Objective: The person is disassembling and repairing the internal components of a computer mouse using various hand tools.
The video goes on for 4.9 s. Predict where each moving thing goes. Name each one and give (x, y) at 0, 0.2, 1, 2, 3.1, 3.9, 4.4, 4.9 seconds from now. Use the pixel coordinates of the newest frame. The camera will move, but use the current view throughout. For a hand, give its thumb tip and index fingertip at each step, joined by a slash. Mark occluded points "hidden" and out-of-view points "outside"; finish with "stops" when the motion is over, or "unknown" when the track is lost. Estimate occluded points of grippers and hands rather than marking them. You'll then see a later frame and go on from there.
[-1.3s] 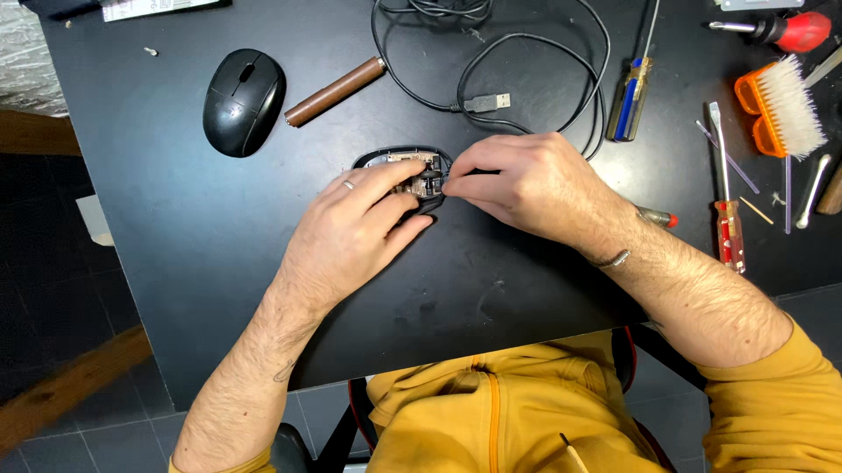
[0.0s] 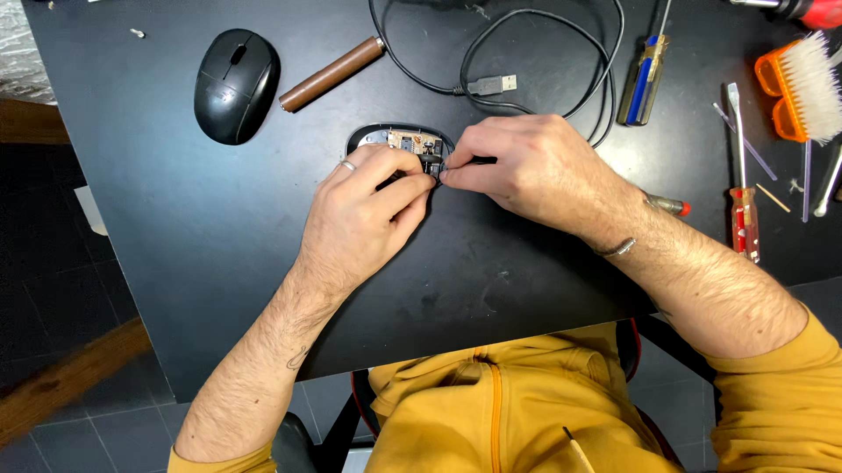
left hand: (425, 177)/(426, 185) (422, 180)/(424, 184) (408, 181)/(416, 187) (402, 174)/(410, 164) (385, 181)/(402, 183) (382, 183)/(384, 185) (384, 182)/(396, 183) (396, 192)/(408, 178)
right hand: (453, 165)/(452, 173) (449, 169)/(462, 173) (441, 178)/(456, 174) (473, 147)/(467, 161) (442, 177)/(446, 190) (442, 175)/(441, 189) (445, 168)/(442, 188) (434, 170)/(441, 189)

